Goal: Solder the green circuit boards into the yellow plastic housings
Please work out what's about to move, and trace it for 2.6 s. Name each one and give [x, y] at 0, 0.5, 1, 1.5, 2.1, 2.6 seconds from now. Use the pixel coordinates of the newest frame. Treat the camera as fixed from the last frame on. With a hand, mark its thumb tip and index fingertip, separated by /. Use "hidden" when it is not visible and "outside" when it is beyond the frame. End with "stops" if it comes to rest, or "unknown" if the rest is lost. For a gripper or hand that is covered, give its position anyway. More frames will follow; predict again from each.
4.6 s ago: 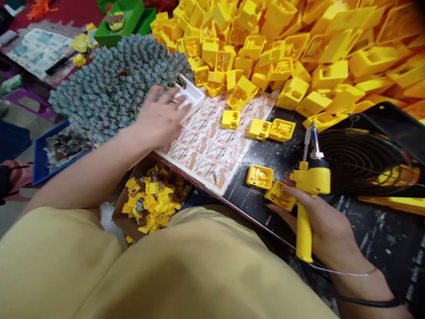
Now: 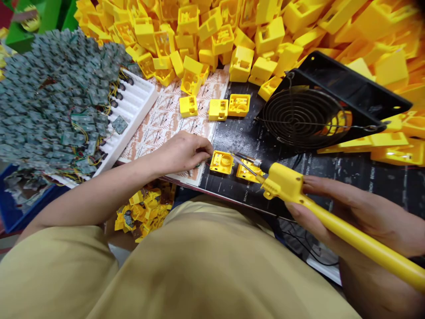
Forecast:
yellow soldering gun: [284, 183] [264, 186] [276, 185] [287, 182] [259, 152] [263, 156]
yellow plastic housing: [222, 162] [223, 162] [223, 163] [222, 162] [208, 157] [205, 157]
yellow plastic housing: [250, 169] [250, 169] [250, 169] [250, 169] [240, 174] [236, 173]
left hand: [207, 154]/[209, 157] [211, 154]/[212, 155] [211, 154]/[210, 158] [211, 153]/[209, 156] [207, 168]/[216, 138] [115, 119]/[108, 115]
right hand: [287, 199]/[305, 179] [267, 201]/[275, 204] [290, 205]/[287, 205] [288, 203]/[306, 176] [246, 185]/[241, 167] [238, 184]/[239, 166]

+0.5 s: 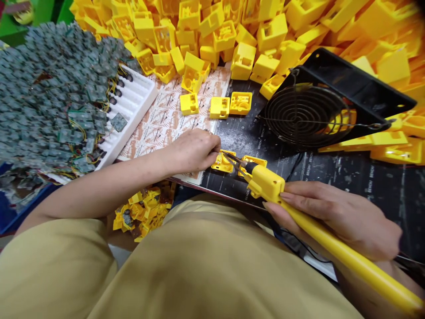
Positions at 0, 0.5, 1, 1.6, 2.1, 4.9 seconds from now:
yellow soldering gun: [267, 184] [279, 184] [290, 180] [262, 150] [265, 154] hidden
yellow plastic housing: [224, 160] [224, 161] [223, 160] [209, 156] [206, 155] hidden
yellow plastic housing: [253, 167] [253, 167] [253, 167] [242, 172] [238, 171] [245, 167]
left hand: [212, 152]/[212, 153] [212, 152]/[211, 157] [213, 151]/[210, 155] [208, 167]/[217, 136] [113, 116]/[106, 112] [233, 165]/[227, 165]
right hand: [270, 200]/[278, 202] [293, 203]/[291, 203] [291, 202]/[311, 174] [247, 183]/[243, 165] [240, 183]/[241, 164] unknown

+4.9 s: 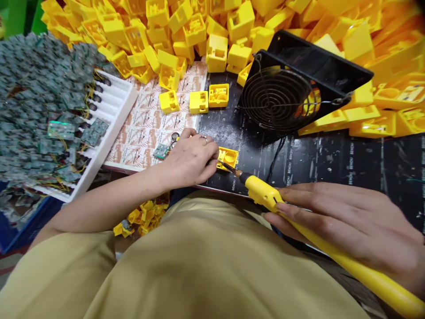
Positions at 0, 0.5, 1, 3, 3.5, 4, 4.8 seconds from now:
yellow soldering gun: hidden [285, 190] [278, 186] hidden hidden [336, 154] [253, 143]
yellow plastic housing: [227, 159] [227, 160] [226, 160] [185, 156] hidden hidden hidden
yellow plastic housing: [218, 95] [218, 95] [218, 95] [218, 95] [218, 95] [220, 156] [232, 166]
yellow plastic housing: [199, 102] [199, 102] [199, 102] [199, 102] [199, 102] [194, 121] [186, 152]
left hand: [216, 158]/[211, 159] [215, 157]/[209, 158] [214, 152]/[211, 154] [175, 170]/[188, 154] [189, 125]/[188, 97] [215, 164]/[226, 143] [184, 166]/[182, 142]

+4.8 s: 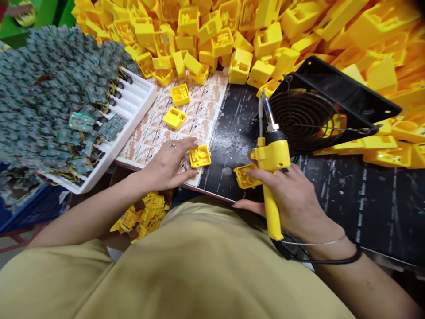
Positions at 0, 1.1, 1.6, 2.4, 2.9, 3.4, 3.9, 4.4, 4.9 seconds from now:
yellow soldering gun: [272, 158] [252, 155] [260, 158] [255, 152] [230, 139] [231, 148] [240, 141] hidden hidden
yellow plastic housing: [246, 176] [245, 178] [249, 183] [245, 182] hidden hidden hidden [262, 178] [262, 178]
yellow plastic housing: [199, 157] [229, 169] [234, 173] [234, 172] [231, 174] [229, 177] [232, 170] [240, 173] [240, 173]
yellow plastic housing: [175, 118] [192, 159] [218, 164] stops
green circuit board: hidden hidden hidden hidden [173, 97] [173, 151] [180, 154] [187, 158] hidden
left hand: [197, 170]/[198, 146] [194, 176]/[201, 147] [183, 154]/[183, 131] [90, 122]/[94, 118] [167, 108]/[165, 101] [170, 154]/[171, 138] [188, 144]/[189, 145] [198, 158]/[202, 157] [204, 163]/[204, 162]
right hand: [238, 197]/[246, 173] [232, 185]/[230, 169] [236, 183]/[235, 165] [226, 184]/[229, 161] [209, 173]/[206, 157] [214, 180]/[211, 164] [217, 175]/[217, 157] unknown

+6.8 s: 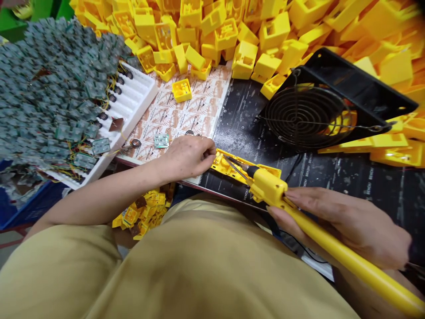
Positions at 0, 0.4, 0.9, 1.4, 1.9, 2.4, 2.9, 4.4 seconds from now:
yellow soldering gun: [268, 188] [259, 184] [281, 183] [281, 167] [280, 153] [282, 158] [299, 195] [289, 196]
yellow plastic housing: [270, 174] [270, 174] [267, 176] [264, 178] [263, 179] [258, 176] stops
yellow plastic housing: [243, 171] [243, 171] [243, 171] [243, 171] [243, 171] [228, 164] stops
yellow plastic housing: [222, 161] [223, 162] [225, 162] [220, 163] [220, 163] [211, 157] [213, 156] hidden
left hand: [210, 155]/[210, 156] [211, 154]/[210, 155] [211, 156]/[210, 156] [166, 138]/[172, 131] [175, 146]/[176, 148] [206, 153]/[207, 157] [218, 155]/[215, 157] [215, 161]/[209, 165]
right hand: [276, 210]/[280, 200] [269, 207]/[275, 209] [288, 203]/[291, 193] unknown

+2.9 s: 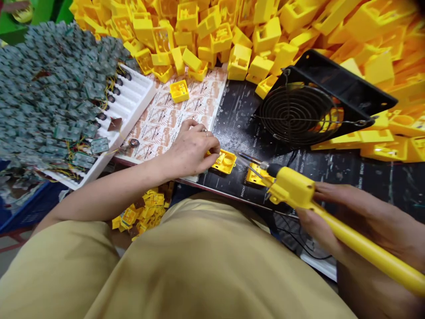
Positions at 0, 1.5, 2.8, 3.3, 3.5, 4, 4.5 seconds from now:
yellow soldering gun: [292, 188] [282, 190] [286, 183] [284, 187] [284, 189] [282, 194] [261, 192]
left hand: [215, 153]/[213, 156] [213, 159]/[206, 163] [212, 161]/[211, 157] [211, 155]/[209, 156] [212, 155]/[211, 158] [212, 158]/[210, 161] [212, 159]/[209, 164]
right hand: [296, 204]/[319, 179] [286, 210]/[294, 211] [285, 206]/[293, 185] unknown

